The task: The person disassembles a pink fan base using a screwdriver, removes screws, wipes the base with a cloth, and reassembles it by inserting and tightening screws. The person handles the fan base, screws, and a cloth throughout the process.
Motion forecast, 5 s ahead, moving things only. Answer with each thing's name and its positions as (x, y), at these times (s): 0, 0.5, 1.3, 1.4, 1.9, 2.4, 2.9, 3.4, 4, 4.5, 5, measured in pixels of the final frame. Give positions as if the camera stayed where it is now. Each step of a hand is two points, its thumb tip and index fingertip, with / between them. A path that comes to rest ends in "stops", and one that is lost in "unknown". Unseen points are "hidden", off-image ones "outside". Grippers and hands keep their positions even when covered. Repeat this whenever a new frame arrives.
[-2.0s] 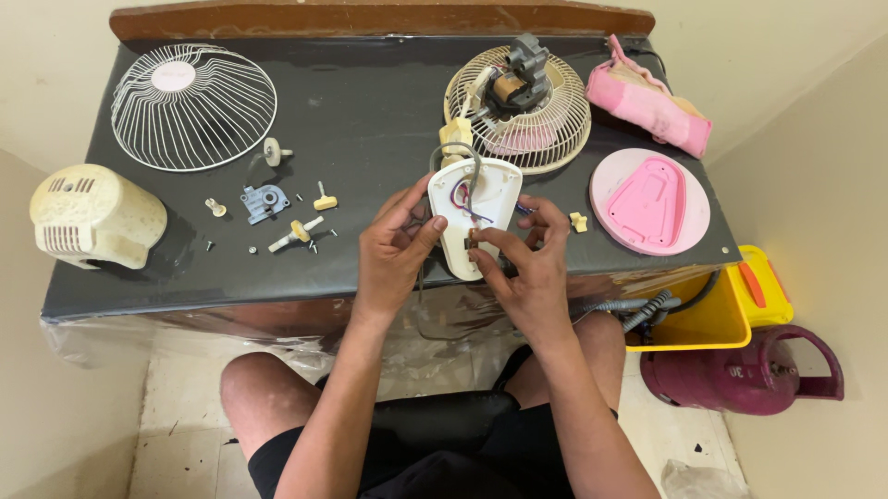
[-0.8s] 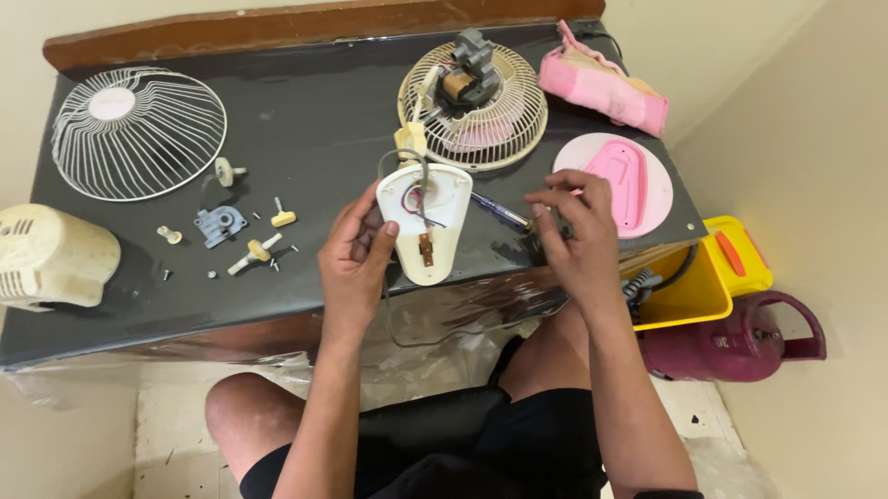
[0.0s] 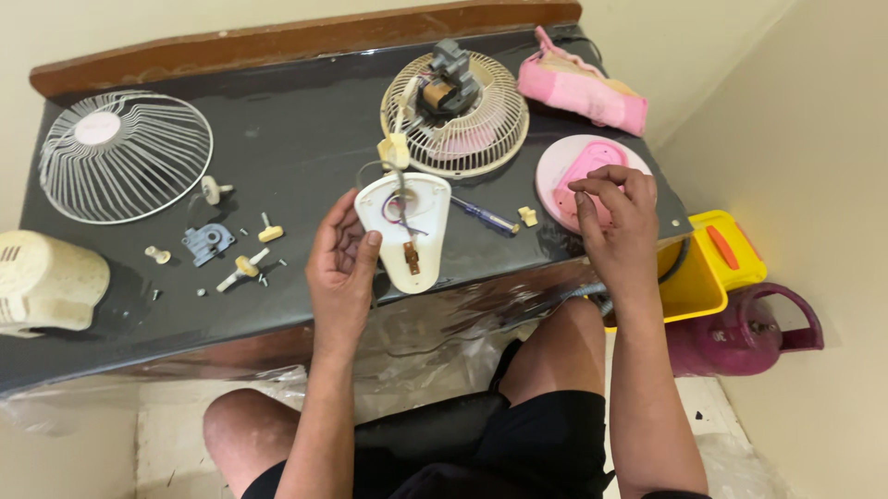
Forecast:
round pink fan base plate: (591, 183) (591, 183) (587, 185) (586, 184) (580, 188) (587, 195) (594, 203) (537, 259) (532, 271) (578, 290) (614, 260)
left hand: (378, 233)/(354, 191) (368, 229)/(359, 193) (369, 228)/(355, 193) (370, 228)/(354, 193) (376, 234)/(353, 192) (382, 240)/(355, 193) (386, 237)/(361, 189) (373, 231)/(340, 186) (468, 352)/(454, 296) (516, 293)/(533, 270) (538, 284)/(561, 271)
right hand: (578, 199)/(577, 185) (612, 162)/(622, 148) (589, 255)/(603, 214) (586, 255)/(599, 214) (583, 259)/(583, 225) (614, 241)/(609, 230) (642, 221)/(644, 214) (603, 267)/(610, 255) (567, 318)/(568, 328) (631, 296)/(647, 284) (670, 278)/(687, 289)

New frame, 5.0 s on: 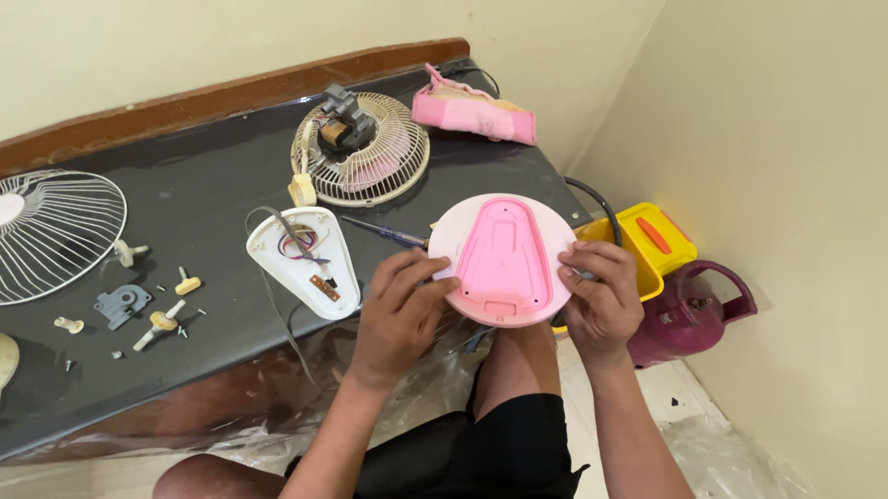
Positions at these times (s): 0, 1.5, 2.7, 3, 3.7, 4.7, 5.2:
round pink fan base plate: (502, 259) (318, 273) (338, 266) (331, 265) (331, 263) (331, 255) (317, 245)
left hand: (441, 293)/(452, 276) (243, 276)/(240, 263) (270, 262)/(275, 239) (264, 258)/(276, 235) (288, 257)/(280, 235) (307, 268)/(275, 222) (286, 259)/(246, 227)
right hand: (558, 266)/(569, 273) (363, 237)/(362, 217) (373, 223)/(371, 209) (366, 223)/(364, 210) (369, 219)/(363, 209) (366, 213)/(365, 203) (354, 229)/(360, 191)

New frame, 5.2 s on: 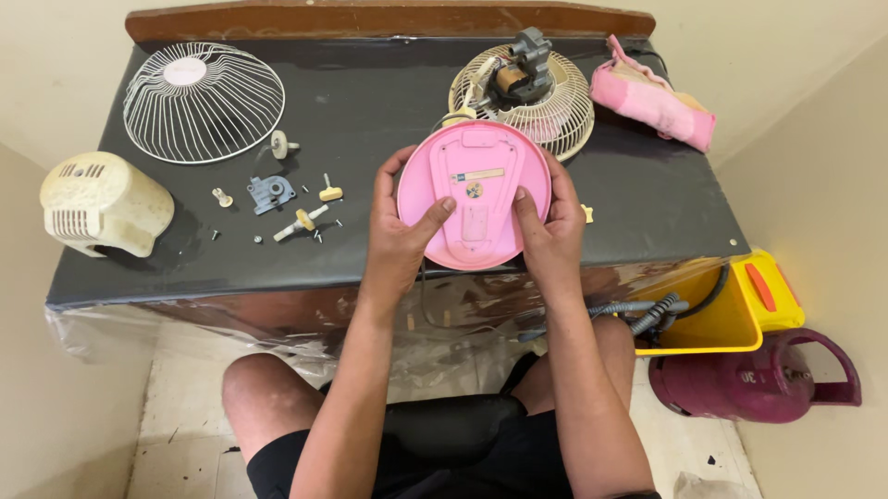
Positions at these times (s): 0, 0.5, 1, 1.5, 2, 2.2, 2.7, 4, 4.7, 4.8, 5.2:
purple-handled screwdriver: hidden hidden hidden (556, 216) (556, 216) (556, 216) (588, 239) (523, 274) (397, 237) (385, 233) (382, 234)
left hand: (452, 199)/(417, 152) (453, 199)/(415, 157) (457, 202)/(420, 160) (444, 218)/(397, 167) (544, 280)/(555, 243) (564, 266)/(580, 227) (590, 235)/(601, 208) (461, 288)/(468, 262) (306, 280)/(296, 257) (306, 273)/(295, 252) (310, 266)/(300, 248)
right hand: (516, 190)/(535, 152) (513, 189)/(532, 151) (523, 195)/(547, 152) (575, 210)/(582, 176) (589, 229)/(598, 210) (591, 235)/(603, 211) (605, 240)/(610, 224) (560, 289)/(560, 267) (411, 248)/(410, 227) (399, 245)/(398, 223) (391, 244)/(392, 221)

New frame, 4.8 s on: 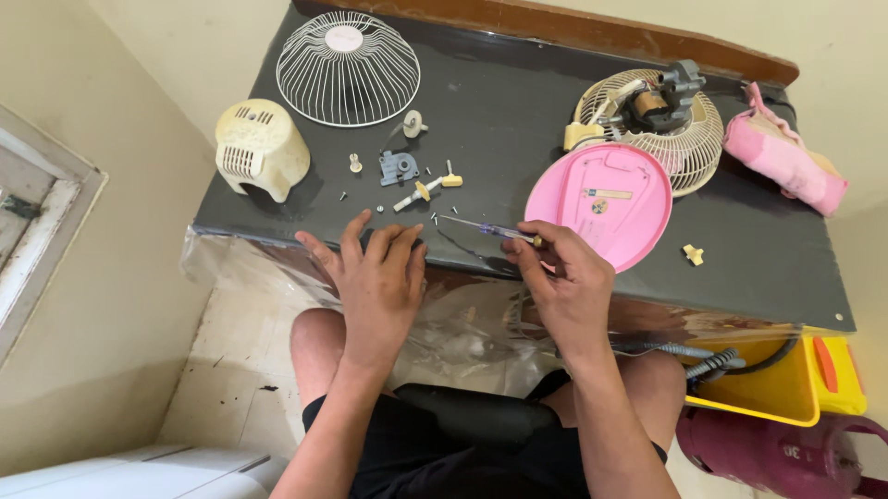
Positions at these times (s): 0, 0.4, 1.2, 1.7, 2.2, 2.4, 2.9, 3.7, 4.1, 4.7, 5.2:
purple-handled screwdriver: (493, 229) (489, 229) (504, 239) (546, 250) (589, 268) (598, 271) (613, 285) (632, 279) (634, 279) (638, 271) (611, 252)
small metal screw: (434, 218) (434, 218) (448, 228) (481, 230) (526, 242) (532, 246) (548, 256) (570, 257) (573, 255) (576, 244) (558, 222)
left hand: (421, 249)/(417, 227) (425, 243)/(419, 224) (448, 239)/(440, 216) (488, 237)/(486, 225) (538, 251)/(534, 241) (546, 252)/(542, 243) (562, 262)/(558, 253) (586, 264)/(584, 252) (586, 264)/(587, 250) (585, 254)/(588, 242) (571, 229)/(569, 217)
right hand: (520, 245)/(524, 224) (511, 242)/(517, 221) (530, 253)/(539, 231) (589, 269)/(597, 247) (642, 291)/(649, 269) (652, 293)/(661, 271) (674, 306)/(688, 292) (695, 299)/(697, 283) (692, 301)/(697, 284) (685, 294)/(694, 277) (658, 276)/(676, 259)

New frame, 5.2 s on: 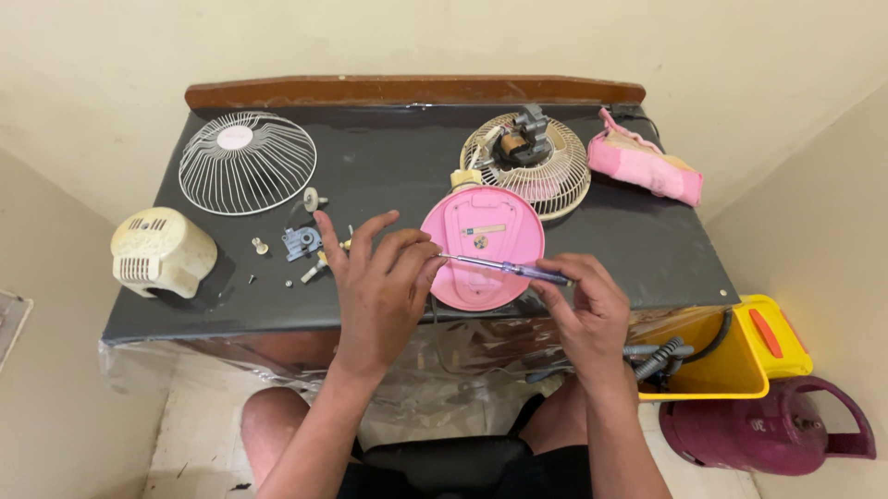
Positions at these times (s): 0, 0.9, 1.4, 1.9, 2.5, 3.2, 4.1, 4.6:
purple-handled screwdriver: (506, 268) (524, 234) (519, 235) (517, 237) (514, 234) (508, 229) (530, 249) (529, 264)
small metal screw: (441, 255) (464, 212) (458, 214) (456, 214) (456, 212) (461, 213) (478, 225) (476, 230)
left hand: (440, 261)/(434, 252) (448, 230)/(434, 199) (455, 228)/(440, 200) (459, 224)/(440, 205) (458, 222)/(444, 207) (466, 218)/(451, 204) (479, 230)/(464, 213) (479, 237)/(464, 220)
right hand: (535, 282)/(545, 263) (546, 253)/(554, 237) (537, 251)/(549, 235) (538, 250)/(548, 235) (529, 248)/(540, 235) (522, 240)/(532, 230) (533, 263)/(553, 251) (527, 276)/(549, 263)

